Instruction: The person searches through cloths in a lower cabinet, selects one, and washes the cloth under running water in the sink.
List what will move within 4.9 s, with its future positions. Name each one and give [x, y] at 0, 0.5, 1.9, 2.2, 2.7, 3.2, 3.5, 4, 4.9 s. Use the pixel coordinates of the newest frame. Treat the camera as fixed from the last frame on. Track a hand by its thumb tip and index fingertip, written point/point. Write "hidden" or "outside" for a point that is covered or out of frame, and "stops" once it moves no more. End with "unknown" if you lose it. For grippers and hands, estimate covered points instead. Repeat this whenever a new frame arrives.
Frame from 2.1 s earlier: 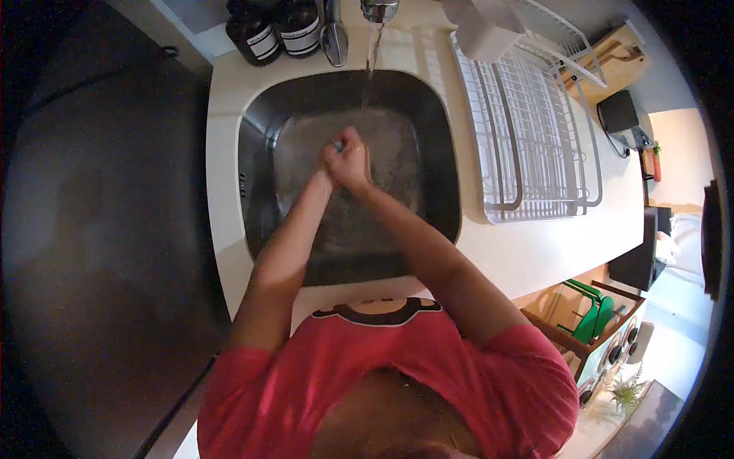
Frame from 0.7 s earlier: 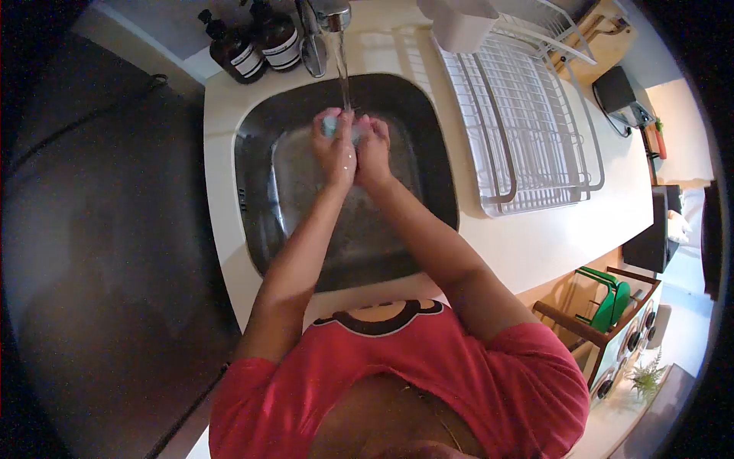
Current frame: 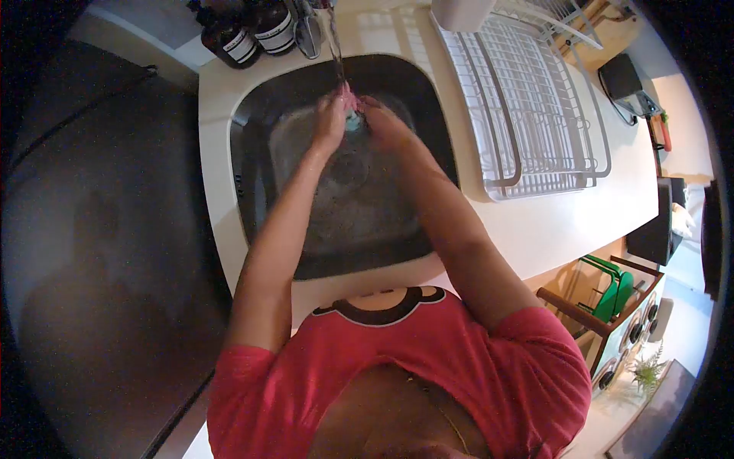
teal cloth: [352, 119] [330, 110] [355, 129] [350, 117] [355, 127] [340, 126] [338, 146] [333, 107] [352, 131]
left hand: [346, 83]/[355, 101] [281, 85]/[303, 95] [332, 116]/[348, 117] [326, 99]/[341, 104] [366, 106]/[363, 109] [323, 87]/[329, 98] [352, 117]/[350, 101] [333, 84]/[330, 87] [331, 115]/[348, 115]
right hand: [353, 107]/[348, 104] [377, 86]/[376, 92] [359, 99]/[355, 102] [332, 117]/[341, 105] [357, 111]/[346, 109] [354, 125]/[350, 120] [341, 100]/[344, 96] [343, 122]/[348, 100] [361, 101]/[358, 102]

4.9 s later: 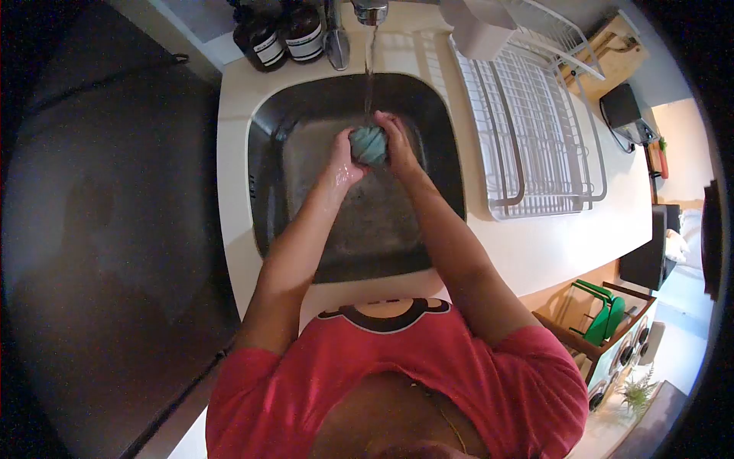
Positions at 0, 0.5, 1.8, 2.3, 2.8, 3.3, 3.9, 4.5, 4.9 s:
teal cloth: [368, 145] [354, 130] [362, 139] [348, 133] [376, 126] [356, 126] [364, 142] [357, 134] [357, 120]
left hand: [349, 127]/[364, 129] [352, 122]/[349, 113] [359, 129]/[357, 120] [353, 108]/[339, 109] [332, 127]/[327, 118] [349, 114]/[345, 108] [347, 130]/[362, 127] [349, 112]/[363, 119] [368, 102]/[367, 112]
right hand: [380, 116]/[376, 118] [379, 117]/[370, 121] [385, 138]/[386, 129] [370, 107]/[372, 107] [399, 79]/[397, 81] [356, 116]/[360, 97] [371, 114]/[362, 121] [346, 143]/[353, 133] [370, 114]/[369, 113]

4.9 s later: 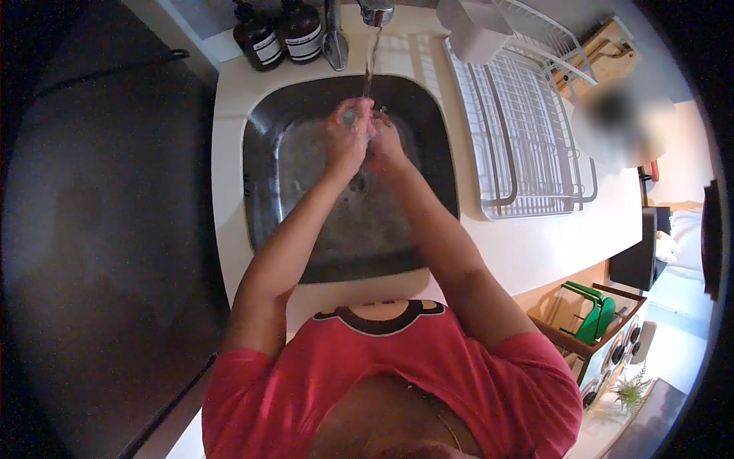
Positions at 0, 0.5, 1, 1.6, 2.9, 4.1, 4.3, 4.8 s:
teal cloth: [353, 120] [356, 126] [381, 154] hidden [414, 148] [369, 149] [308, 128] [314, 136]
left hand: [365, 102]/[364, 112] [348, 106]/[371, 117] [392, 145]/[390, 148] [408, 199]/[407, 195] [346, 95]/[342, 104] [353, 134]/[359, 129] [285, 109]/[301, 102] [418, 194]/[412, 187]
right hand: [366, 115]/[365, 114] [342, 151]/[339, 140] [378, 109]/[364, 109] [342, 169]/[340, 165] [396, 123]/[408, 120] [420, 116]/[420, 104] [399, 121]/[399, 113] [442, 110]/[441, 101]

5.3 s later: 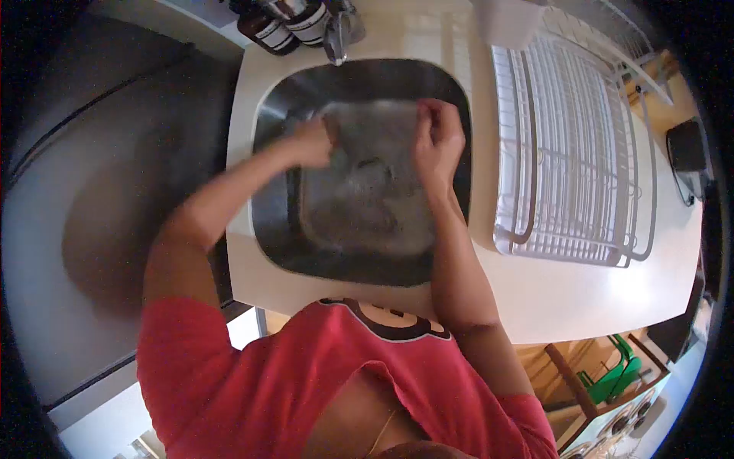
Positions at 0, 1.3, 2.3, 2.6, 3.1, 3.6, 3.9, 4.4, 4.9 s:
teal cloth: [330, 135] [413, 248] [287, 232] [288, 239] [283, 237] stops
chrome faucet lever: [336, 40] [336, 40] [336, 40] [322, 33] [314, 45] stops
left hand: [318, 156]/[326, 147] [390, 288]/[389, 285] [288, 244]/[281, 247] [283, 253]/[277, 246] [280, 249]/[276, 240] stops
right hand: [425, 110]/[426, 106] [388, 126]/[390, 121] [342, 90]/[331, 59] [339, 54]/[313, 36] [374, 105]/[371, 107] [341, 80]/[333, 82] [315, 190]/[315, 190] [362, 103]/[356, 110] [386, 211]/[391, 207]

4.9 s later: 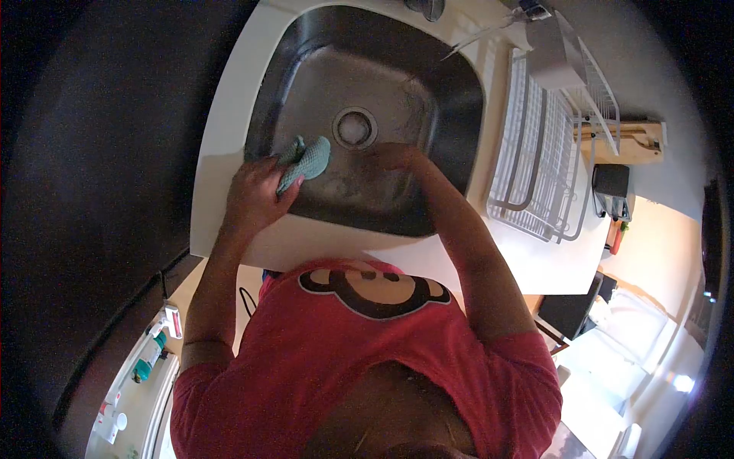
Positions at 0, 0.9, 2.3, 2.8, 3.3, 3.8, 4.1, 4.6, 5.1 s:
teal cloth: [305, 161] [387, 76] [398, 84] [401, 88] [416, 93] [396, 109] [385, 118] [369, 132] [503, 46]
left hand: [299, 179]/[287, 167] [387, 84]/[356, 92] [386, 62]/[402, 78] [386, 65]/[398, 71] [436, 91]/[433, 79] [437, 183]/[450, 178] [422, 165]/[432, 161] [386, 79]/[385, 72] [380, 71]/[380, 65]
right hand: [369, 166]/[369, 163] [397, 128]/[401, 117] [427, 54]/[409, 58] [414, 39]/[410, 40] [430, 82]/[421, 75] [383, 118]/[370, 122] [368, 115]/[366, 119] [396, 108]/[394, 96] [496, 32]/[509, 40]

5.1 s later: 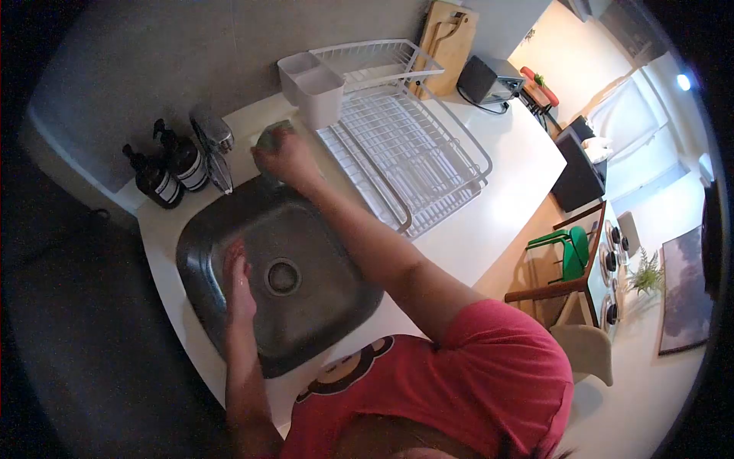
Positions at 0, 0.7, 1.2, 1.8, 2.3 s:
teal cloth: [273, 147] [263, 161] [241, 247] [199, 212] [307, 199]
left hand: [237, 252]/[238, 243] [262, 272]/[265, 262] [233, 248]/[244, 245] [233, 192]/[210, 194] [301, 198]/[296, 190]
right hand: [255, 151]/[274, 134] [275, 177]/[272, 154] [260, 270]/[246, 239] [282, 242]/[279, 239] [289, 243]/[290, 241]

